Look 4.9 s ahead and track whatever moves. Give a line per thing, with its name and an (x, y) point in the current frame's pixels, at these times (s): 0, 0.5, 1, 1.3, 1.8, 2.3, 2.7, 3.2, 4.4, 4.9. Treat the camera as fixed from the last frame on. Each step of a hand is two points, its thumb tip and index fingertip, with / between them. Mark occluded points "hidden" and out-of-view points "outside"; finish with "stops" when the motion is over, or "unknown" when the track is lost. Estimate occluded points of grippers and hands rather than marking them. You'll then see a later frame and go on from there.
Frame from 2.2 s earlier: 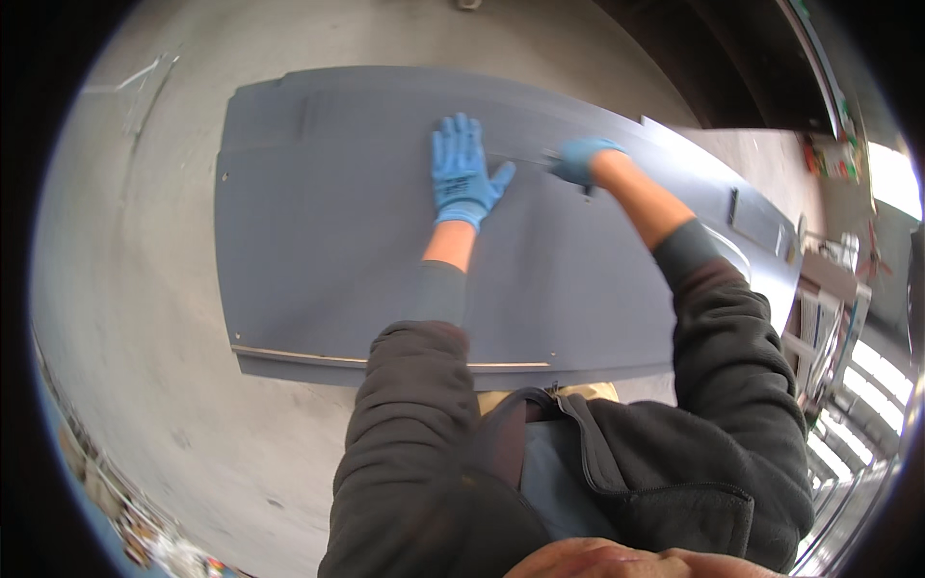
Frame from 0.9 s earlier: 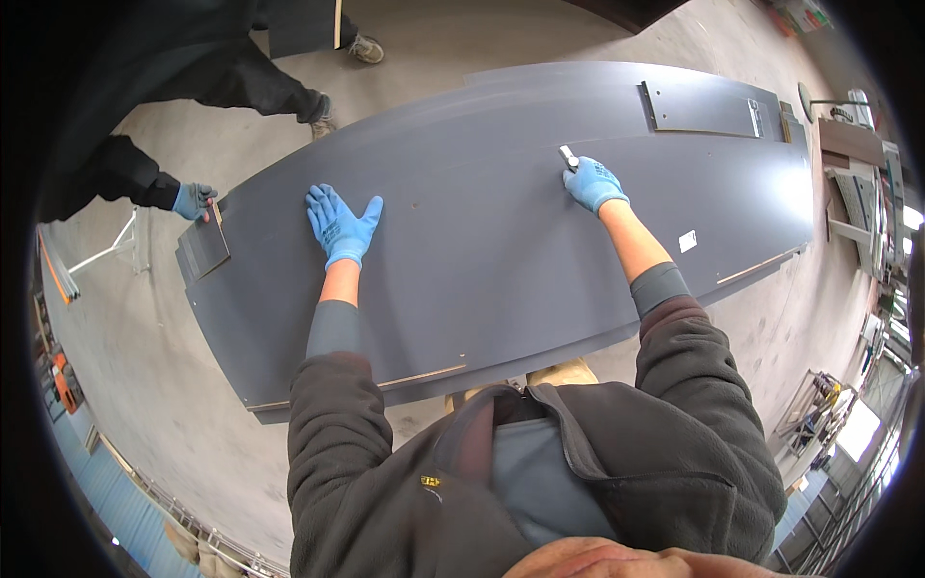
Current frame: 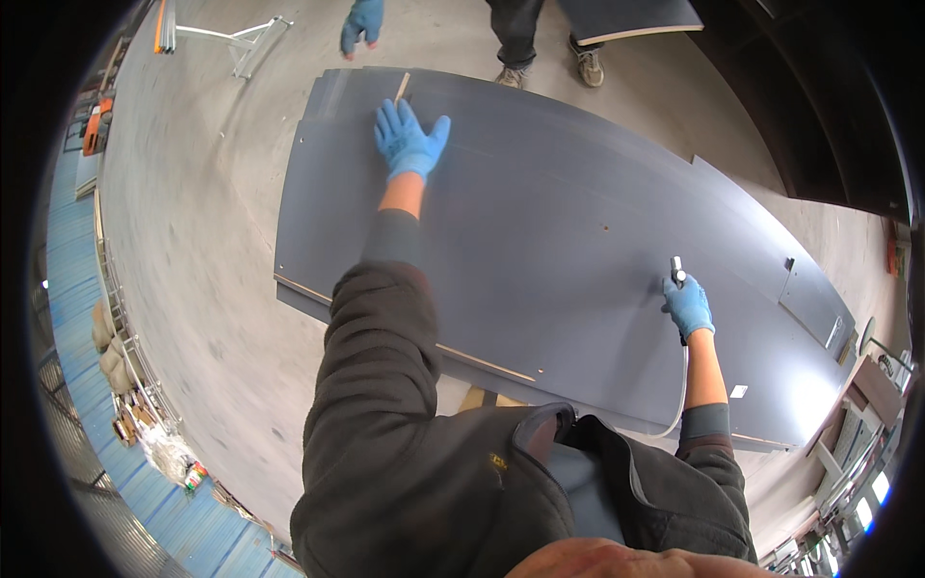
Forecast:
air blow gun with hose: (678, 275) (463, 132) (384, 113) (438, 103) (402, 90) (393, 126) (374, 115) (548, 319) (687, 529) (786, 433)
small gray panel: (367, 98) (373, 105) (372, 97) (366, 95) (382, 99) (384, 101) (386, 98) (374, 95) (779, 315) (774, 283)
left hand: (450, 123)/(402, 101) (455, 151)/(411, 114) (458, 154)/(427, 122) (410, 124)/(396, 121) (391, 120)/(336, 99) (394, 119)/(340, 97) (384, 122)/(340, 98) (371, 123)/(343, 92) (789, 307)/(774, 272) (791, 280)/(764, 266)
right hand: (667, 278)/(671, 288) (446, 140)/(466, 159) (379, 130)/(399, 134) (424, 112)/(444, 120) (396, 108)/(405, 95) (373, 133)/(401, 148) (363, 124)/(381, 123) (533, 325)/(541, 346) (686, 525)/(678, 526) (785, 434)/(780, 437)

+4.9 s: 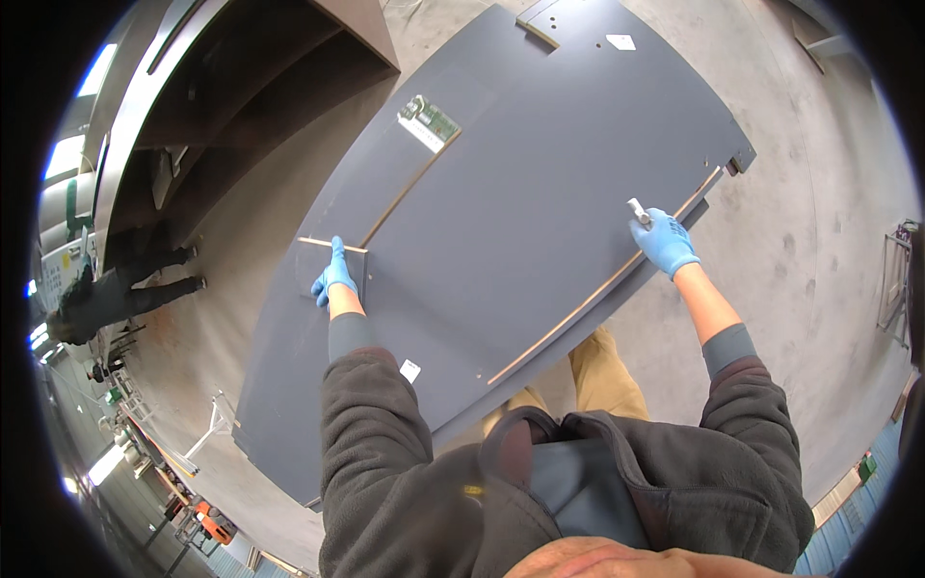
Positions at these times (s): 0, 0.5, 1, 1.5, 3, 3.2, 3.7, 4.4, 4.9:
air blow gun with hose: (642, 217) (622, 216) (625, 205) (624, 205) (619, 212) (619, 212) (620, 210) (551, 81) (520, 78)
small gray panel: (330, 275) (414, 70) (506, 40) (498, 54) (472, 38) (493, 44) (490, 65) (479, 68) (481, 68)
left hand: (334, 239)/(311, 290) (442, 102)/(386, 78) (520, 67)/(483, 19) (510, 82)/(492, 33) (478, 67)/(456, 24) (480, 84)/(473, 34) (510, 86)/(493, 51) (480, 93)/(460, 67) (481, 93)/(465, 70)
right hand: (636, 225)/(645, 228) (620, 216)/(630, 219) (618, 211)/(629, 217) (617, 210)/(628, 219) (615, 212)/(626, 223) (615, 211)/(626, 223) (614, 211)/(627, 221) (540, 94)/(555, 111) (524, 83)/(534, 88)

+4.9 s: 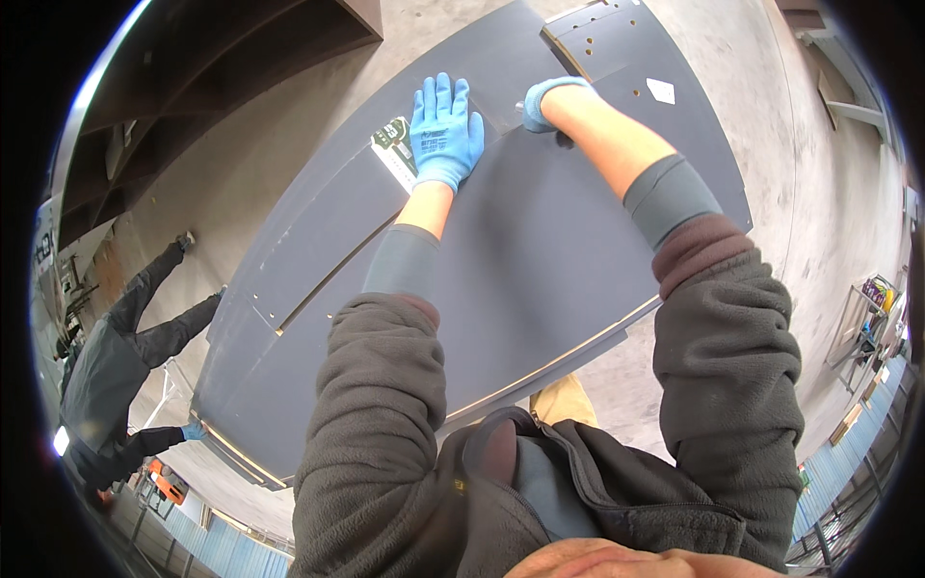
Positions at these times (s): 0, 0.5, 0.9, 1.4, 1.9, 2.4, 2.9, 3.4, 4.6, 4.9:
air blow gun with hose: (529, 107) (546, 79) (551, 175) (554, 205) (548, 197) (544, 202) (540, 209) (609, 195) (409, 366) (382, 396)
left hand: (476, 115)/(462, 81) (478, 114)/(465, 80) (480, 113)/(466, 82) (438, 110)/(427, 79) (362, 229)/(320, 210) (483, 187)/(452, 134) (505, 181)/(461, 123) (512, 179)/(465, 121) (402, 447)/(383, 446) (402, 453)/(386, 451)
right hand: (533, 118)/(542, 121) (540, 102)/(561, 98) (539, 192)/(564, 189) (539, 214)/(552, 225) (538, 211)/(555, 211) (534, 213)/(552, 213) (533, 220)/(547, 223) (593, 205)/(592, 209) (408, 384)/(418, 368) (391, 411)/(403, 401)

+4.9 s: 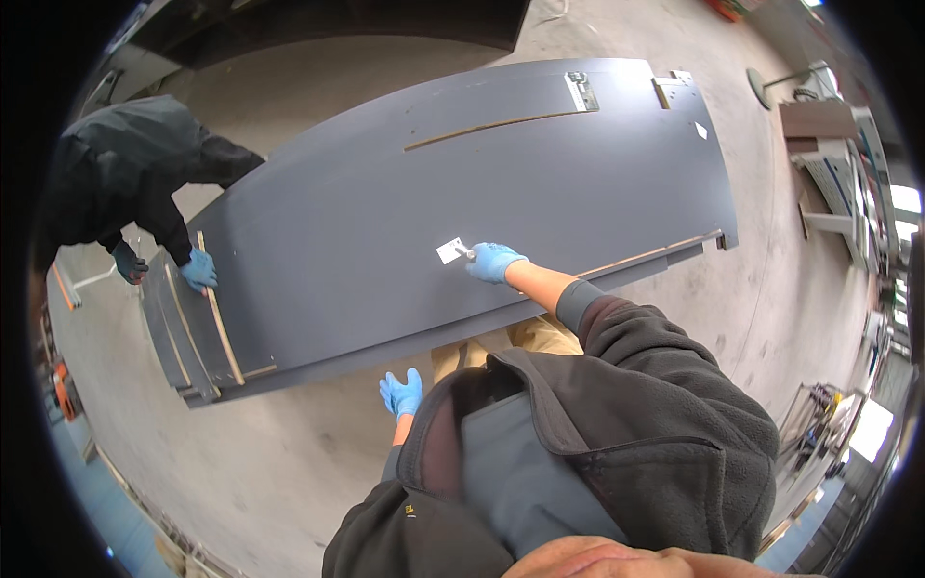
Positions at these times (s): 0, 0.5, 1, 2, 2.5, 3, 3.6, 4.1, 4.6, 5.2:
air blow gun with hose: (467, 253) (434, 288) (477, 234) (558, 205) (554, 206) (555, 204) (556, 204) (566, 200) (508, 255) (433, 305)
left hand: (415, 368)/(387, 370) (357, 365)/(336, 362) (369, 326)/(342, 314) (485, 127)/(463, 86) (488, 137)/(468, 88) (482, 138)/(465, 90) (489, 136)/(471, 90) (491, 220)/(467, 182) (396, 310)/(363, 306) (376, 358)/(344, 362)
right hand: (473, 267)/(479, 270) (435, 299)/(443, 299) (472, 243)/(480, 242) (554, 208)/(554, 217) (551, 208)/(553, 218) (553, 207)/(552, 216) (554, 206)/(555, 215) (556, 203)/(557, 211) (499, 268)/(502, 272) (428, 320)/(439, 317)

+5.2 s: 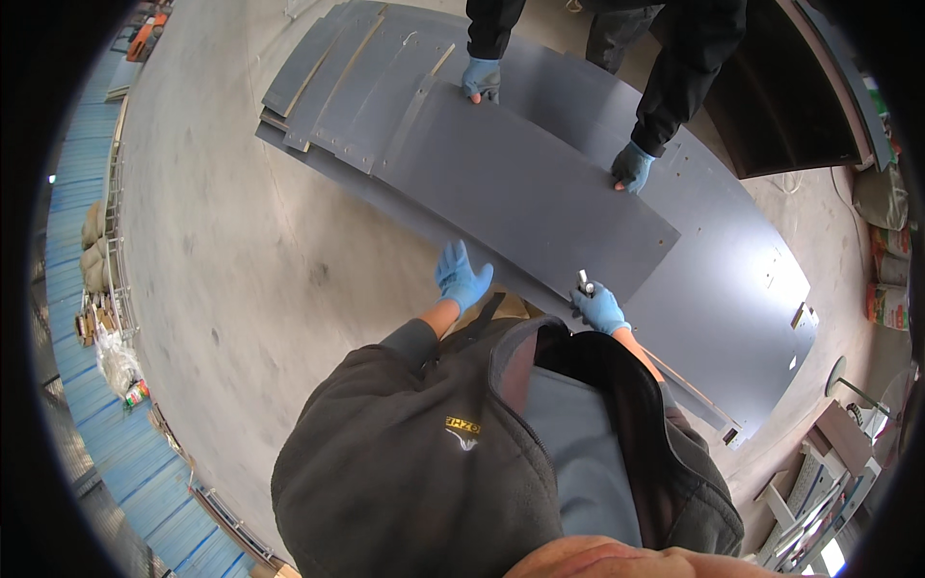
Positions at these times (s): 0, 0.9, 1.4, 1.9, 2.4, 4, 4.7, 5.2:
air blow gun with hose: (585, 285) (640, 250) (558, 256) (466, 140) (425, 166) (364, 157) (359, 160) (357, 149)
wide gray panel: (520, 195) (526, 177) (519, 163) (496, 148) stops
left hand: (489, 268)/(456, 243) (499, 223)/(494, 230) (450, 215)/(449, 174) (448, 216)/(449, 177) (376, 161)/(367, 144) (364, 124)/(382, 83) (365, 122)/(382, 81) (362, 95)/(372, 62)
right hand: (573, 291)/(577, 295) (627, 253)/(628, 262) (545, 261)/(553, 248) (452, 150)/(468, 163) (426, 160)/(441, 172) (366, 151)/(379, 157) (354, 163)/(364, 172) (349, 154)/(357, 167)

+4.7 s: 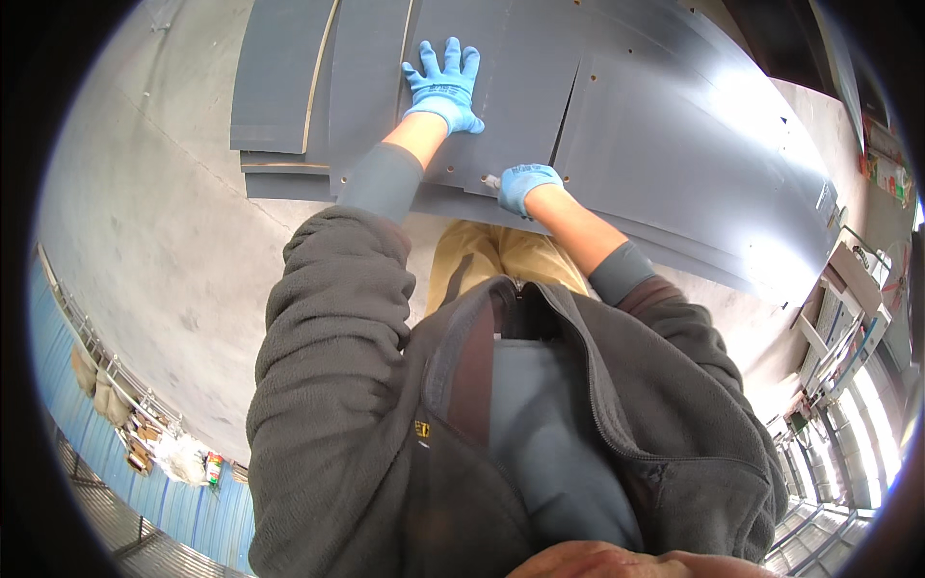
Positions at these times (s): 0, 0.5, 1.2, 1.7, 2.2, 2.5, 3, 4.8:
air blow gun with hose: (494, 184) (510, 179) (430, 151) (376, 136) outside (408, 167) (344, 200) outside
short gray panel: (279, 75) (279, 75) (279, 74) (288, 66) (290, 73) (294, 75) hidden (299, 59)
narrow gray panel with holes: (366, 84) (366, 84) (395, 72) (404, 72) stops
left hand: (473, 122)/(471, 50) (460, 83)/(437, 20) (369, 81)/(312, 50) stops
right hand: (498, 195)/(504, 196) (507, 194)/(521, 206) (315, 151)/(329, 149) (368, 148)/(388, 159) (318, 17)/(336, 26) (401, 173)/(424, 186) (358, 211)/(373, 218) outside

